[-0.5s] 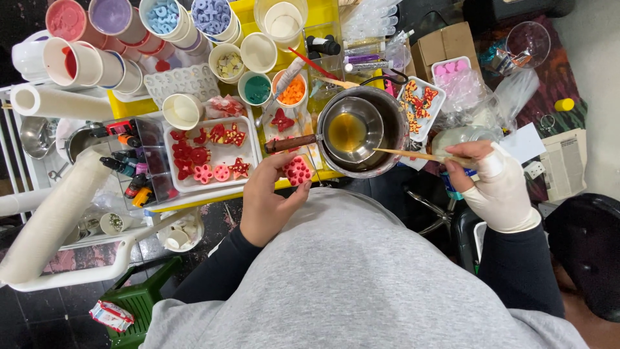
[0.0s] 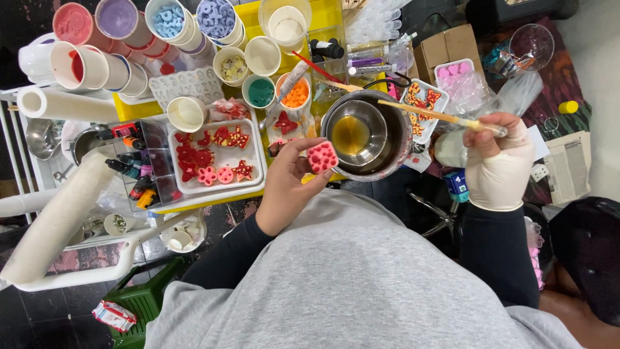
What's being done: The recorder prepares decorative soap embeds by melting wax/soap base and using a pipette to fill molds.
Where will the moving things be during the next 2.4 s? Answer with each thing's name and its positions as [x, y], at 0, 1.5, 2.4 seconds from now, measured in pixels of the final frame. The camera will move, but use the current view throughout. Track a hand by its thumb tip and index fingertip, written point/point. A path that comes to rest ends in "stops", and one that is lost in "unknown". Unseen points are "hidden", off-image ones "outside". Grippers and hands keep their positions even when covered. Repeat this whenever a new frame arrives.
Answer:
pink soap piece with red spots: [322, 157] [350, 166] [349, 167]
long wooden-handled paintbrush: [442, 116] [417, 145] [417, 145]
left hand: [330, 172]/[323, 141] [354, 180]/[344, 151] [354, 182]/[345, 152]
right hand: [487, 135]/[488, 121] [472, 140]/[455, 138] [471, 143]/[453, 139]

